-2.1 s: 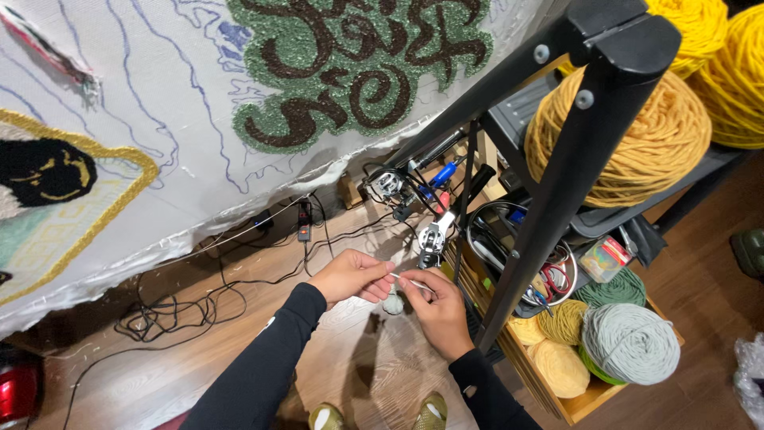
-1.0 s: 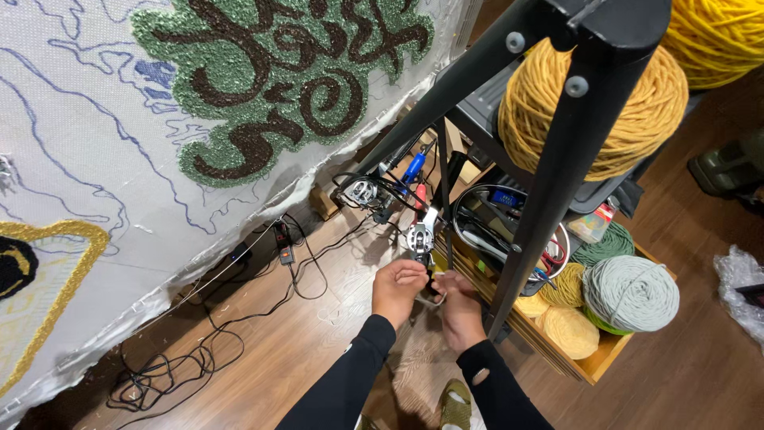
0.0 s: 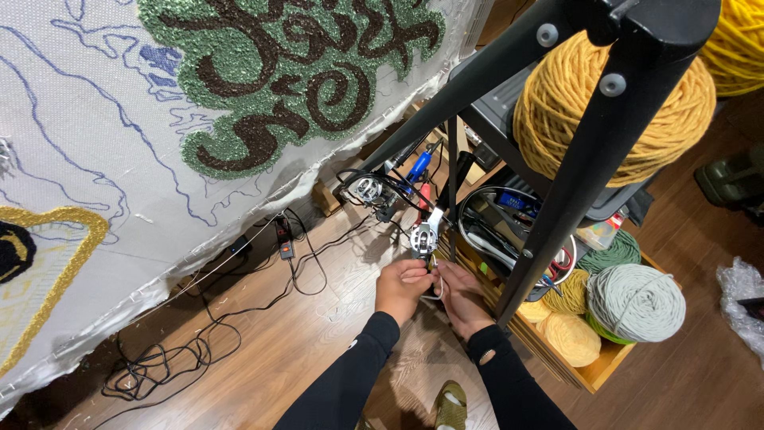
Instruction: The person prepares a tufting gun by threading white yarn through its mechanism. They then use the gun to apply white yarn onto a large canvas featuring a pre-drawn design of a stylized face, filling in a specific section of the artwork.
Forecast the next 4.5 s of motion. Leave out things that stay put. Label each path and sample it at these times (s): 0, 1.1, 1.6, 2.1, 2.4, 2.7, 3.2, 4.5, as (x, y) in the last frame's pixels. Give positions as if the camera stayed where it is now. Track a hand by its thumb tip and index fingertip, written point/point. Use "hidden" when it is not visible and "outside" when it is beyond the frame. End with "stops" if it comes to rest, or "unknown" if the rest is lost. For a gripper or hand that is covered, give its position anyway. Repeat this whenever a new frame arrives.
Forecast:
white yarn strand: (438, 287) (432, 276) (367, 253) (206, 170) (310, 191) (388, 278) (448, 292) (437, 251)
wire yarn threader with tassel: (5, 155) (5, 155) (5, 155) (5, 155) (5, 155) outside outside (418, 198)
left hand: (429, 275)/(424, 264) (431, 270)/(431, 274) (329, 233)/(332, 236) outside outside outside outside (425, 220)/(414, 223)
right hand: (442, 265)/(432, 262) (430, 277)/(434, 262) (371, 264)/(376, 255) (197, 198)/(208, 192) (302, 210)/(296, 218) (400, 270)/(390, 276) (458, 298)/(448, 288) (443, 246)/(441, 245)

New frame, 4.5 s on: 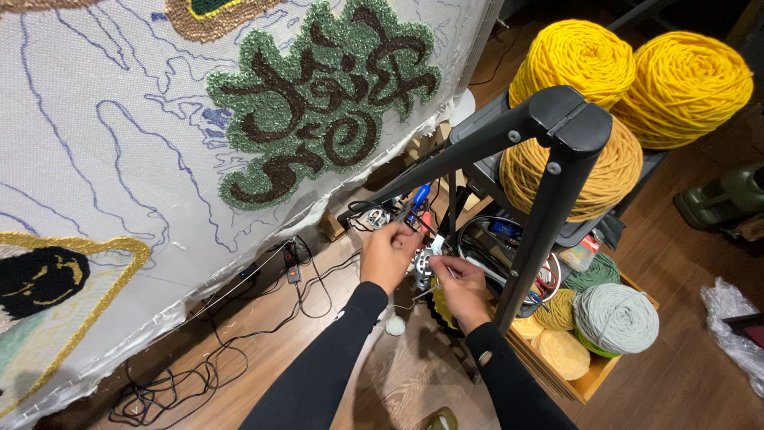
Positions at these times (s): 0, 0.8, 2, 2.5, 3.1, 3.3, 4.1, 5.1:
white yarn strand: (427, 265) (437, 274) (439, 277) (437, 277) (424, 281) (422, 290) (426, 291) (421, 288)
wire yarn threader with tassel: (413, 220) (413, 226) (418, 223) (417, 224) (417, 227) (414, 228) (402, 267) (404, 270)
left hand: (417, 240)/(409, 242) (423, 242)/(427, 243) (427, 243)/(426, 244) (426, 251)/(424, 248) (431, 247)/(423, 248) (419, 244)/(417, 244) (419, 294)/(423, 286) (417, 294)/(424, 291)
right hand: (432, 261)/(431, 260) (447, 275)/(446, 264) (443, 281)/(441, 277) (440, 282)/(439, 276) (428, 276)/(425, 276) (428, 290)/(424, 287) (433, 298)/(431, 290) (427, 293)/(421, 290)

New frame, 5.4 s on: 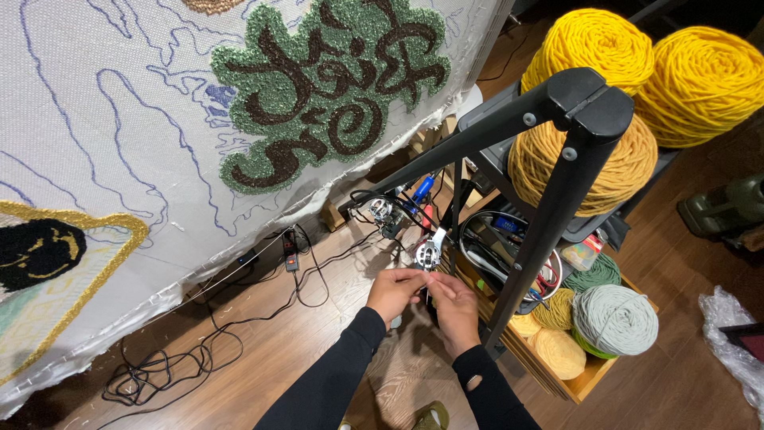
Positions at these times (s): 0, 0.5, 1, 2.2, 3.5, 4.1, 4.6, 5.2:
white yarn strand: (425, 276) (425, 270) (426, 268) (422, 271) (420, 272) (423, 276) (417, 278) (409, 273)
wire yarn threader with tassel: (406, 263) (405, 255) (406, 241) (410, 210) (381, 197) (375, 197) (376, 209) (380, 208)
left hand: (423, 276)/(427, 277) (421, 270)/(422, 270) (416, 257)/(417, 257) (420, 221)/(423, 218) (393, 206)/(394, 203) (389, 207)/(390, 206) (404, 238)/(410, 238) (413, 257)/(416, 247)
right hand: (431, 281)/(430, 275) (429, 273)/(432, 268) (430, 269)/(436, 267) (422, 273)/(429, 268) (424, 275)/(426, 273) (427, 276)/(428, 277) (424, 278)/(422, 275) (417, 277)/(410, 276)

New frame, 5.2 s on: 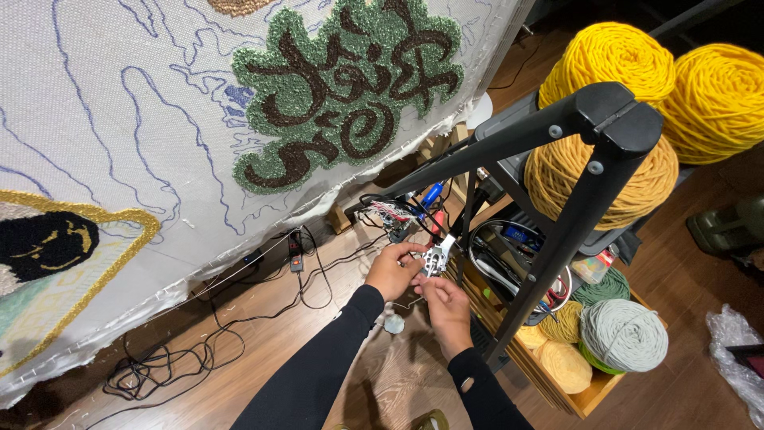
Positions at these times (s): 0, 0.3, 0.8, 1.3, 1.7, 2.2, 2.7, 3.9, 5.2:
white yarn strand: (419, 278) (419, 273) (409, 285) (390, 290) (388, 294) (345, 276) (174, 210) outside outside
wire yarn threader with tassel: (392, 213) (403, 222) (373, 242) (374, 248) (372, 249) (347, 279) (310, 288) outside outside
left hand: (423, 262)/(427, 253) (418, 270)/(422, 259) (377, 278)/(371, 267) (380, 273)/(380, 271) (373, 277)/(379, 273) (336, 286)/(347, 280) (118, 174)/(163, 164) outside outside
right hand: (426, 283)/(420, 281) (424, 282)/(420, 278) (422, 292)/(424, 288) (430, 311)/(443, 296) (434, 312)/(439, 303) (350, 278)/(348, 263) (243, 230)/(237, 235) outside outside

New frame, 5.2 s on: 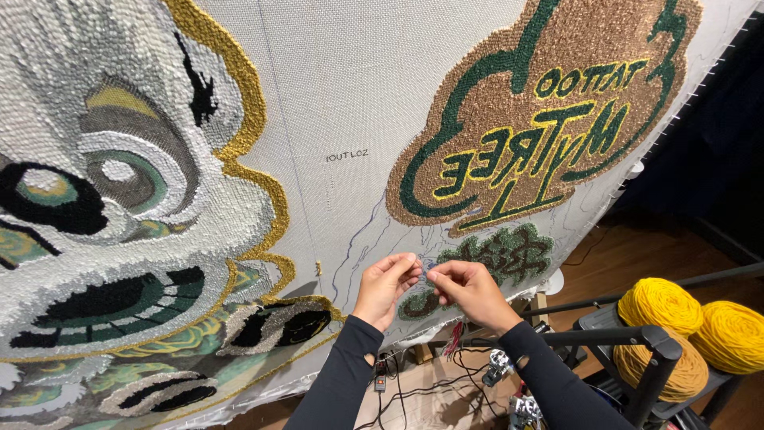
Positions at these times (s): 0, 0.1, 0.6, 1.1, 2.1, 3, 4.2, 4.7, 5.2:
white yarn strand: (420, 264) (420, 264) (409, 258) (377, 241) (344, 260) (332, 262) (444, 310) (473, 373) (463, 407)
wire yarn threader with tassel: (455, 338) (456, 334) (453, 334) (382, 331) (358, 252) (345, 268) stops
left hand: (407, 258)/(414, 259) (406, 258)/(412, 258) (398, 252)/(404, 254) (384, 242)/(371, 231) (353, 256)/(347, 249) (336, 257)/(330, 254) (454, 307)/(449, 304) (484, 373)/(479, 370) (474, 413)/(464, 409)
right hand: (433, 277)/(428, 280) (432, 277)/(427, 280) (425, 269)/(422, 279) (388, 232)/(386, 239) (373, 209)/(375, 208) (370, 214)/(374, 215) (495, 364)/(494, 362) (538, 402)/(529, 402) (535, 385)/(529, 385)

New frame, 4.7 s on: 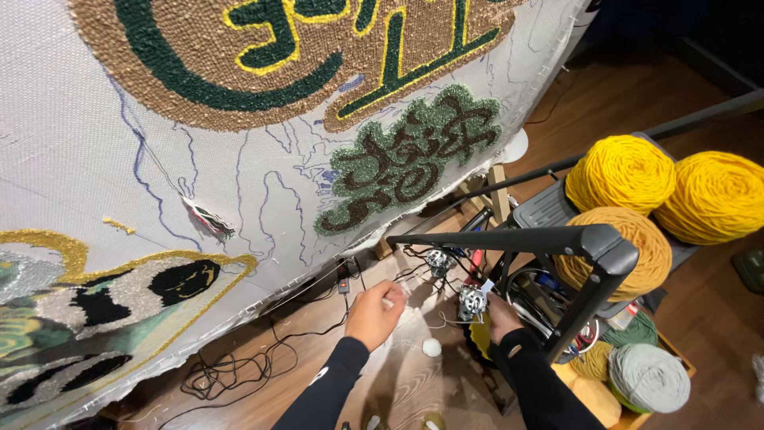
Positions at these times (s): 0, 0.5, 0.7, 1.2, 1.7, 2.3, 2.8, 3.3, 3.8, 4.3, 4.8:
tufting gun with red handle: (473, 301) (466, 298) (460, 297) (439, 330) (411, 395) outside (389, 410) (394, 366) (407, 326) (340, 253) (270, 206)
white yarn strand: (393, 300) (390, 334) (398, 333) (399, 342) (383, 364) (328, 389) (372, 338) (367, 314) (237, 278) (306, 328) (46, 280)
left hand: (404, 298)/(400, 295) (402, 339)/(393, 335) (411, 338)/(402, 333) (409, 347)/(400, 340) (356, 366)/(373, 326) (296, 406)/(292, 393) (273, 404)/(266, 398) (278, 375)/(277, 369) (293, 338)/(301, 345) (253, 306)/(278, 300) (209, 277)/(235, 262)
right hand: (488, 292)/(480, 293) (483, 278)/(478, 277) (472, 282)/(469, 283) (452, 318)/(443, 317) (411, 368)/(416, 383) (376, 356)/(354, 378) (488, 379)/(445, 391) (494, 308)/(486, 334) (406, 366)/(397, 355) (337, 335)/(332, 319) (394, 264)/(374, 240)

